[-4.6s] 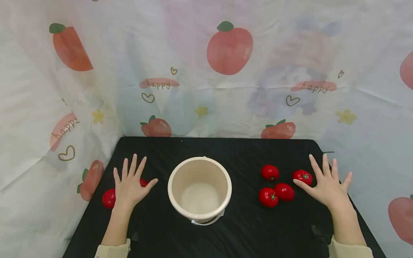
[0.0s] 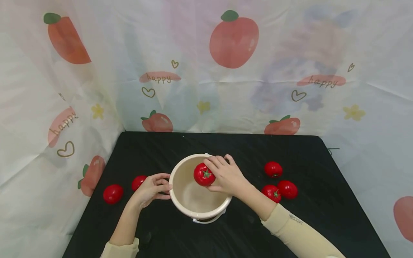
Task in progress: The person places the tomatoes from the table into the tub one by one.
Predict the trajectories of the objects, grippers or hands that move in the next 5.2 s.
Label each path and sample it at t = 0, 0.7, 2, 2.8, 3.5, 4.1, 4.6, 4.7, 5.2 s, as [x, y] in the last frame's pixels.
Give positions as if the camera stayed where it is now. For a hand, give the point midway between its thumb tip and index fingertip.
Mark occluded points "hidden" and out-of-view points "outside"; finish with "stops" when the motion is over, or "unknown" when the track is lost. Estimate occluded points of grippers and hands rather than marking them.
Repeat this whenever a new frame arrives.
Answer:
red tomato: [205, 174] [195, 183] [193, 192] [191, 192] [192, 201] stops
right hand: [213, 174] [203, 181] [202, 191] [199, 190] [200, 181] [253, 168] [290, 178] [293, 181] [297, 191]

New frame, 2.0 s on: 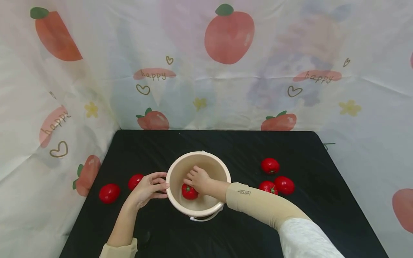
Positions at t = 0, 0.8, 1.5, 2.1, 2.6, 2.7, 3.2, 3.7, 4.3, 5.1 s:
red tomato: [190, 191] [187, 191] [188, 201] stops
red tomato: [285, 186] [285, 186] [285, 186] [285, 186] [285, 186] [285, 186] [285, 186] [283, 185] [284, 185] [272, 164]
right hand: [199, 189] [196, 188] [197, 179] [250, 165] [286, 174] [290, 177] [293, 186] [290, 187] [291, 186] [280, 163]

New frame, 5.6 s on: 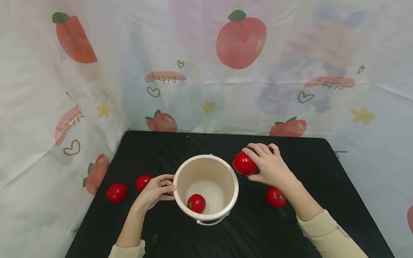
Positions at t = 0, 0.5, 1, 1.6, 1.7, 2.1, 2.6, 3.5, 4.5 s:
red tomato: [244, 163] [212, 173] [202, 183] [201, 187] [201, 187] [202, 186] [203, 186] [212, 193] [212, 193]
right hand: [252, 164] [221, 172] [210, 182] [209, 185] [209, 185] [210, 183] [211, 183] [209, 180] [268, 179]

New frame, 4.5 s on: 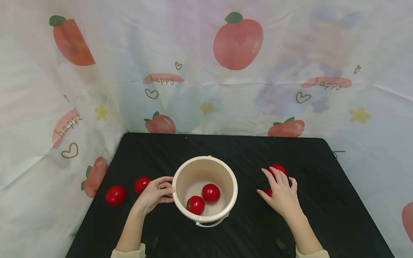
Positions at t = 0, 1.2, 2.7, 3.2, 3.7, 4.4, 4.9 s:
red tomato: [269, 193] [274, 198] [233, 169] [211, 181] [205, 193] [209, 205] [209, 207]
right hand: [267, 180] [282, 199] [242, 172] [220, 181] [213, 192] [216, 202] [216, 204]

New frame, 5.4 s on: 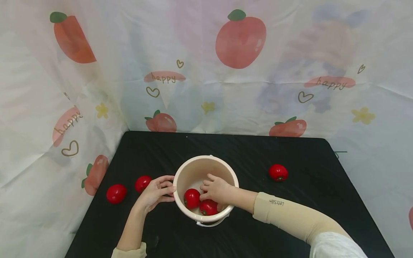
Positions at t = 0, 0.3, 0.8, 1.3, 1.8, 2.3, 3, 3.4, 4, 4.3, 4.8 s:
red tomato: [278, 173] [278, 173] [278, 173] [278, 173] [278, 173] [277, 172] [276, 172] [268, 162] [242, 156] [225, 162] [205, 175]
right hand: [217, 204] [215, 202] [226, 166] [277, 150] [285, 170] [285, 174] [283, 173] [276, 163] [251, 157] [235, 162] [215, 175]

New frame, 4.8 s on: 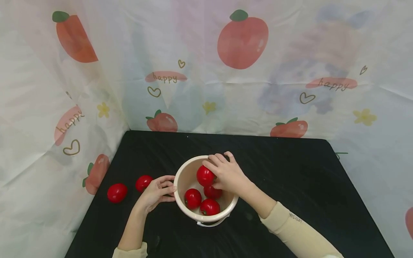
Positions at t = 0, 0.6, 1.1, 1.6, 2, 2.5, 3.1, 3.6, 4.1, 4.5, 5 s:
red tomato: [206, 176] [200, 186] [199, 185] [199, 184] stops
right hand: [215, 175] [209, 184] [209, 183] [209, 181] [208, 181] [214, 167] [249, 171] [244, 183] stops

